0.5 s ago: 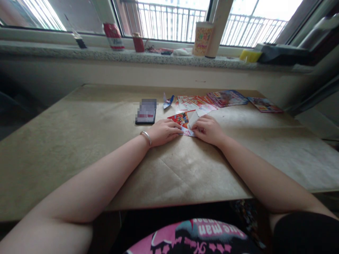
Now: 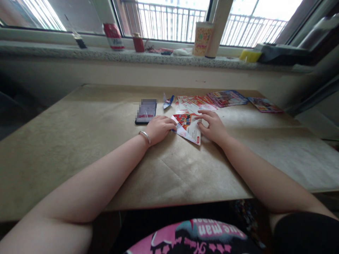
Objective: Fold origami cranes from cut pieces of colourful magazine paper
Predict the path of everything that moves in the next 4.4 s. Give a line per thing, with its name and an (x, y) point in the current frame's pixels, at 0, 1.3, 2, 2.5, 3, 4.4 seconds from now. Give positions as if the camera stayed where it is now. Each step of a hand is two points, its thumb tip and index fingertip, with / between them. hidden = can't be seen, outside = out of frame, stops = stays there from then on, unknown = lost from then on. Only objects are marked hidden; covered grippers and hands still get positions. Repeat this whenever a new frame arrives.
left hand: (172, 128)/(176, 132) (178, 133)/(181, 130) (178, 133)/(182, 130) (178, 135)/(182, 131) (177, 135)/(184, 134) (180, 135)/(182, 135)
right hand: (199, 123)/(195, 120) (193, 131)/(190, 126) (192, 133)/(191, 135) (193, 126)/(195, 129) (197, 128)/(199, 130) (190, 130)/(193, 130)

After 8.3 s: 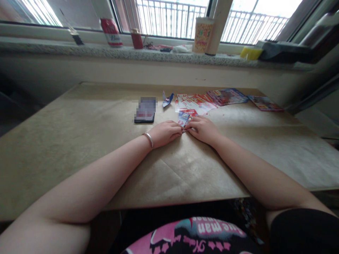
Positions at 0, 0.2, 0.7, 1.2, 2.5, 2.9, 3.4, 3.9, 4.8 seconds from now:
left hand: (181, 134)/(183, 136) (181, 134)/(183, 134) (181, 135)/(182, 137) (180, 135)/(182, 137) (181, 136)/(182, 137) (179, 138)/(180, 139) (177, 140)/(179, 141) (177, 137)/(178, 131) (179, 131)/(177, 131)
right hand: (187, 129)/(185, 130) (188, 129)/(185, 130) (189, 128)/(185, 131) (191, 130)/(185, 134) (192, 133)/(185, 135) (201, 123)/(196, 124) (204, 120)/(200, 121) (195, 125)/(192, 121) (185, 129)/(184, 131)

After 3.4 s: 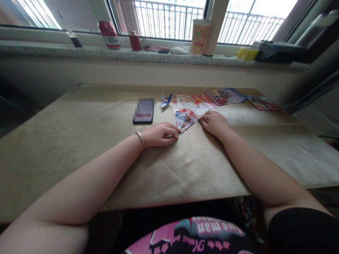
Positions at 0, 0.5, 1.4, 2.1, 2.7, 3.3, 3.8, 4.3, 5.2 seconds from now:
folded colourful magazine paper square: (186, 119) (183, 119) (182, 125) (187, 122) (185, 124) (184, 124) (186, 123) (182, 127) (182, 129)
left hand: (175, 140)/(177, 141) (176, 137)/(176, 132) (177, 131)/(175, 132) (173, 129)/(171, 129) (173, 130)/(173, 131) (175, 132)/(172, 133) (173, 133)/(171, 135) (175, 134)/(182, 124) (178, 141)/(180, 123)
right hand: (202, 120)/(198, 121) (193, 125)/(190, 122) (183, 130)/(182, 131) (195, 124)/(194, 126) (192, 126)/(190, 127) (193, 127)/(191, 127) (198, 123)/(196, 123) (193, 125)/(192, 125) (193, 121)/(192, 129)

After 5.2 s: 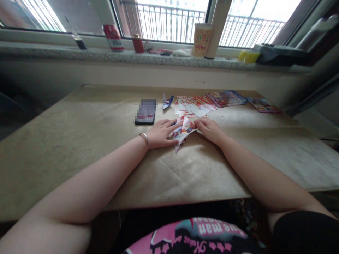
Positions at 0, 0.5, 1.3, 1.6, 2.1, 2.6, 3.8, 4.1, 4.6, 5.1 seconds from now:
folded colourful magazine paper square: (183, 131) (183, 136) (184, 130) (183, 124) (183, 121) (185, 124) (185, 121) stops
left hand: (180, 142)/(182, 124) (179, 141)/(180, 116) (169, 129)/(168, 130) (168, 129)/(164, 130) (170, 125)/(177, 115) (170, 131)/(174, 132) (170, 129)/(164, 130) (171, 129)/(172, 117) (171, 125)/(174, 127) (179, 142)/(184, 133)
right hand: (195, 122)/(194, 130) (193, 138)/(190, 134) (201, 136)/(193, 130) (199, 132)/(196, 133) (189, 127)/(199, 128) (195, 128)/(201, 129) (202, 128)/(200, 125) (204, 129)/(198, 123) (201, 132)/(196, 133) (198, 134)/(194, 133)

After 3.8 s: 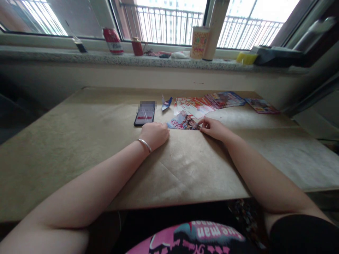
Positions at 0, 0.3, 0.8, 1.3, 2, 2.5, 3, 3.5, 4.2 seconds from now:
left hand: (169, 130)/(163, 131) (169, 130)/(170, 118) (169, 126)/(173, 128) (178, 143)/(183, 134) (176, 130)/(175, 132) (175, 129)/(173, 130) (176, 132)/(176, 132) stops
right hand: (201, 129)/(198, 126) (202, 129)/(197, 124) (199, 132)/(195, 133) (196, 134)/(193, 133) (195, 133)/(191, 134) (189, 133)/(184, 133) stops

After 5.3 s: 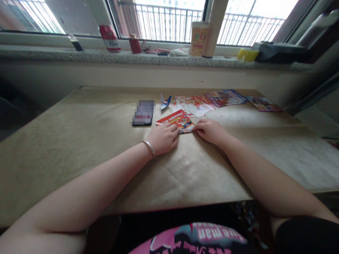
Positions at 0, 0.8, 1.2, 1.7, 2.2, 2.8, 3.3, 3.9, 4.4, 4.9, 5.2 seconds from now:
left hand: (179, 138)/(181, 130) (180, 139)/(184, 130) (180, 139)/(184, 130) (180, 139)/(184, 130) (179, 141)/(184, 132) (178, 141)/(184, 134) (169, 136)/(173, 138) (161, 136)/(166, 140) (170, 137)/(173, 133) (177, 138)/(178, 131) (177, 135)/(177, 131)
right hand: (197, 130)/(192, 132) (200, 130)/(193, 133) (203, 130)/(197, 133) (204, 126)/(198, 129) (193, 134)/(185, 134) (191, 134)/(185, 135) (191, 135)/(186, 136) (192, 135)/(186, 135) (191, 134)/(188, 135) (185, 134)/(181, 134) (185, 133)/(183, 134)

